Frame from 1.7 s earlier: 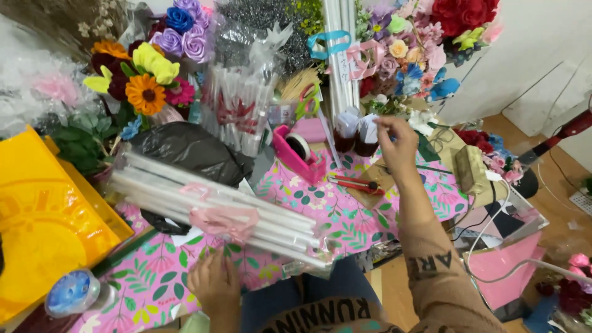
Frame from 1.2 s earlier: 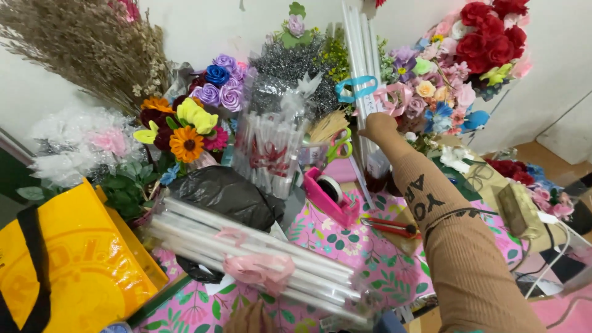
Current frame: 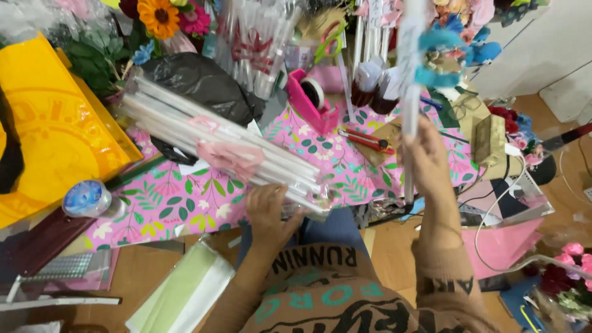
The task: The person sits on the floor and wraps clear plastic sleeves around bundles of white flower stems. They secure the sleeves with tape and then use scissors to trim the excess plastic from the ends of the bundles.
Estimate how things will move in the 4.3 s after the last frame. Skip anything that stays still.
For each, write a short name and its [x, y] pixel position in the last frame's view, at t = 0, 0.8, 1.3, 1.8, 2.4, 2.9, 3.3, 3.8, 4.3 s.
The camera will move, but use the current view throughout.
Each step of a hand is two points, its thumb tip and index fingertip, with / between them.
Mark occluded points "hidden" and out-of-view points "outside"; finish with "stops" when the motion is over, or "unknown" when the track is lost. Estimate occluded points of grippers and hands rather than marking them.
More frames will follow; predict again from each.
clear plastic sleeve of white sticks: [225, 146] [227, 152] [221, 151] [216, 149] [221, 146] [219, 147] [221, 150] [215, 147] [209, 143]
wrapped stick with blue ribbon: [412, 65] [393, 246] [377, 229] [374, 221] [335, 197] [286, 180] [279, 179] [285, 183] [291, 177]
left hand: [304, 208]/[285, 186] [326, 203]/[327, 204] [328, 202]/[330, 203] [329, 203]/[325, 201] [356, 210]/[328, 183] [326, 200]/[332, 188] [329, 205]/[335, 192] [326, 201]/[331, 200] [311, 197]/[317, 195]
right hand: [410, 136]/[411, 115] [449, 293]/[436, 276] [430, 281]/[419, 263] [429, 271]/[419, 254] [404, 239]/[391, 220] [346, 221]/[346, 206] [336, 208]/[343, 198] [358, 233]/[350, 217] [369, 215]/[364, 199]

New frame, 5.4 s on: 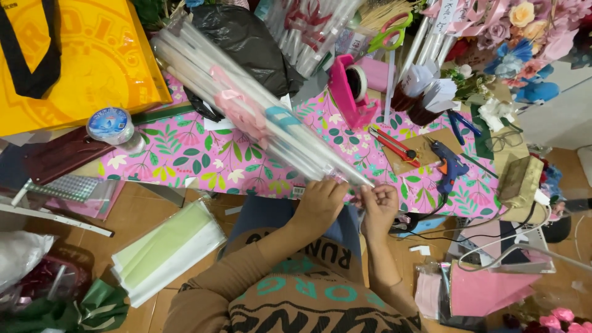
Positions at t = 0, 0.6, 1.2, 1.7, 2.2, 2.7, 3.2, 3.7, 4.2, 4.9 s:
wrapped stick with blue ribbon: [289, 125] [256, 98] stops
wrapped stick with pink ribbon: [449, 14] [449, 14] [452, 2] outside [475, 108] [403, 270] [381, 228] [334, 180] [307, 161] [295, 140]
left hand: [338, 194]/[348, 185] [285, 171]/[281, 166] [260, 157]/[259, 153] [261, 152]/[261, 148] [341, 198]/[328, 165] [341, 189]/[342, 171] [345, 190]/[350, 172] [349, 192]/[355, 175] [348, 190]/[353, 174] [350, 194]/[357, 177]
right hand: [365, 187]/[376, 189] [412, 162]/[409, 155] [425, 39]/[445, 48] [463, 2]/[472, 12] [434, 181]/[447, 157] [439, 328]/[431, 307] [420, 282]/[418, 259] [367, 222]/[363, 204] [361, 226]/[377, 189] [369, 204]/[380, 209]

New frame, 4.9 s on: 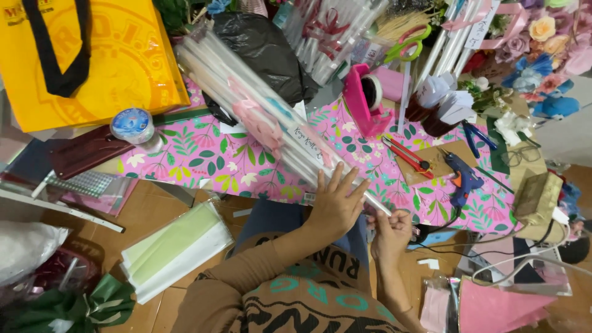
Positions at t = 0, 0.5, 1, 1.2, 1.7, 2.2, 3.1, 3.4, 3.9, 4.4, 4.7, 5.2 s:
wrapped stick with pink ribbon: [310, 143] [275, 118] [270, 106] stops
wrapped stick with pink ribbon: hidden hidden [490, 6] [490, 6] [482, 12] outside [422, 287] [408, 269] [403, 255] [390, 238] [372, 209] [340, 173]
left hand: [363, 198]/[370, 181] [360, 199]/[364, 183] [257, 161]/[249, 142] [264, 162]/[256, 145] [266, 163]/[258, 151] [268, 158]/[258, 138] [345, 190]/[347, 173] [350, 187]/[349, 170] [352, 184]/[353, 163] [362, 186]/[367, 167] [363, 187]/[370, 173] [352, 181]/[362, 165]
right hand: [380, 209]/[391, 215] [357, 194]/[352, 190] [458, 138]/[452, 142] [472, 52]/[468, 56] [450, 54]/[460, 58] outside outside/[455, 323] [455, 323]/[446, 303] [448, 314]/[443, 292] [426, 287]/[421, 269] [413, 262]/[409, 243] [380, 223]/[375, 211]

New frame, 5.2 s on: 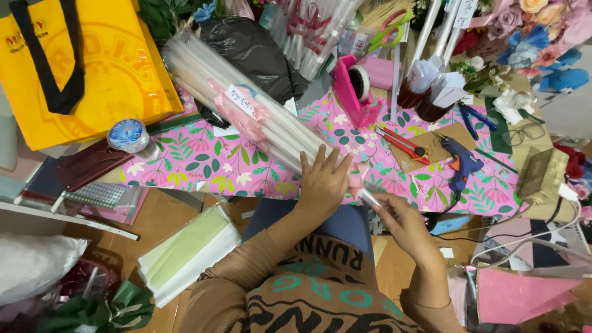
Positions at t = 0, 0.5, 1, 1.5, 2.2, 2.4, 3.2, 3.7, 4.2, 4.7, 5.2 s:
wrapped stick with pink ribbon: [328, 164] [318, 158] [328, 159] [320, 160] [316, 158] [319, 168] [296, 147] [279, 130] [253, 108] [249, 96] [249, 96]
left hand: [343, 170]/[351, 155] [342, 170]/[348, 154] [350, 177]/[345, 148] [333, 169]/[320, 143] [305, 156]/[289, 132] [269, 119]/[249, 99] [303, 156]/[291, 132] [341, 190]/[354, 171] [342, 191]/[349, 177] [308, 180]/[300, 160] [256, 158]/[251, 150]
right hand: [374, 210]/[369, 198] [364, 206]/[359, 196] [377, 201]/[376, 189] [367, 196]/[368, 185] [360, 199]/[356, 184] [356, 200]/[345, 194] [378, 228]/[378, 208] [364, 198]/[369, 196] [347, 169]/[355, 164] [351, 168]/[355, 151] [432, 28]/[442, 26]

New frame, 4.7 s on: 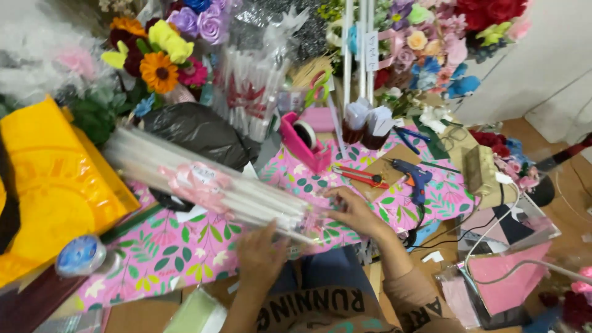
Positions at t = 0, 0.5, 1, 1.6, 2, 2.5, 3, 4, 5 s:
wrapped stick with cream ribbon: [348, 46] [348, 46] [351, 30] [383, 78] [392, 249] [407, 281] [381, 256] [321, 233] [261, 217]
left hand: [288, 239]/[275, 222] [231, 234]/[224, 227] [228, 230]/[224, 223] [270, 227]/[260, 214] [342, 240]/[322, 221] [317, 229]/[300, 197] [306, 221]/[301, 196] [319, 224]/[324, 199] [319, 227]/[321, 203]
right hand: [325, 214]/[323, 197] [352, 77]/[359, 73] [346, 71]/[353, 71] [387, 133]/[381, 115] [434, 297]/[417, 280] [463, 320]/[445, 305] [440, 295]/[423, 273] [375, 260]/[363, 240] [322, 249]/[317, 226]

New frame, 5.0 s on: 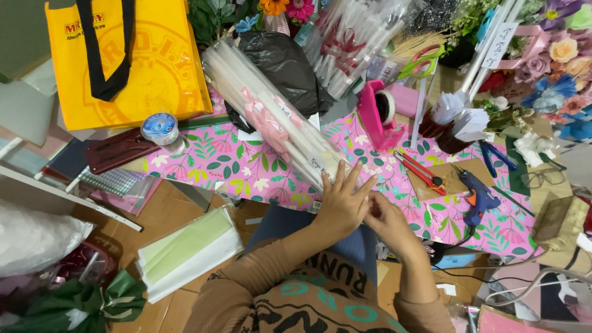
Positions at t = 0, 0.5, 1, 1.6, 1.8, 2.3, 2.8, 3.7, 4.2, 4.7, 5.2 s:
wrapped stick with cream ribbon: [316, 165] [317, 163] [295, 141] [279, 114] stops
wrapped stick with blue ribbon: [487, 37] [487, 37] [487, 37] [487, 37] [487, 37] [512, 25] [509, 8] [420, 246] [417, 282] [376, 223] [346, 198]
left hand: [364, 199]/[377, 177] [368, 200]/[377, 178] [363, 200]/[372, 178] [367, 209]/[375, 182] [324, 189]/[316, 162] [279, 171]/[273, 156] [280, 163]/[276, 149] [358, 219]/[352, 184] [348, 207]/[353, 184] [352, 207]/[362, 186] [352, 207]/[363, 187]
right hand: [357, 219]/[361, 198] [390, 240]/[402, 243] [370, 222]/[374, 216] [358, 195]/[362, 195] [388, 196]/[394, 190] [477, 73]/[487, 78] [458, 63]/[480, 76] [445, 316]/[441, 291] outside/[448, 317] [417, 283]/[413, 259] [403, 243]/[397, 229]

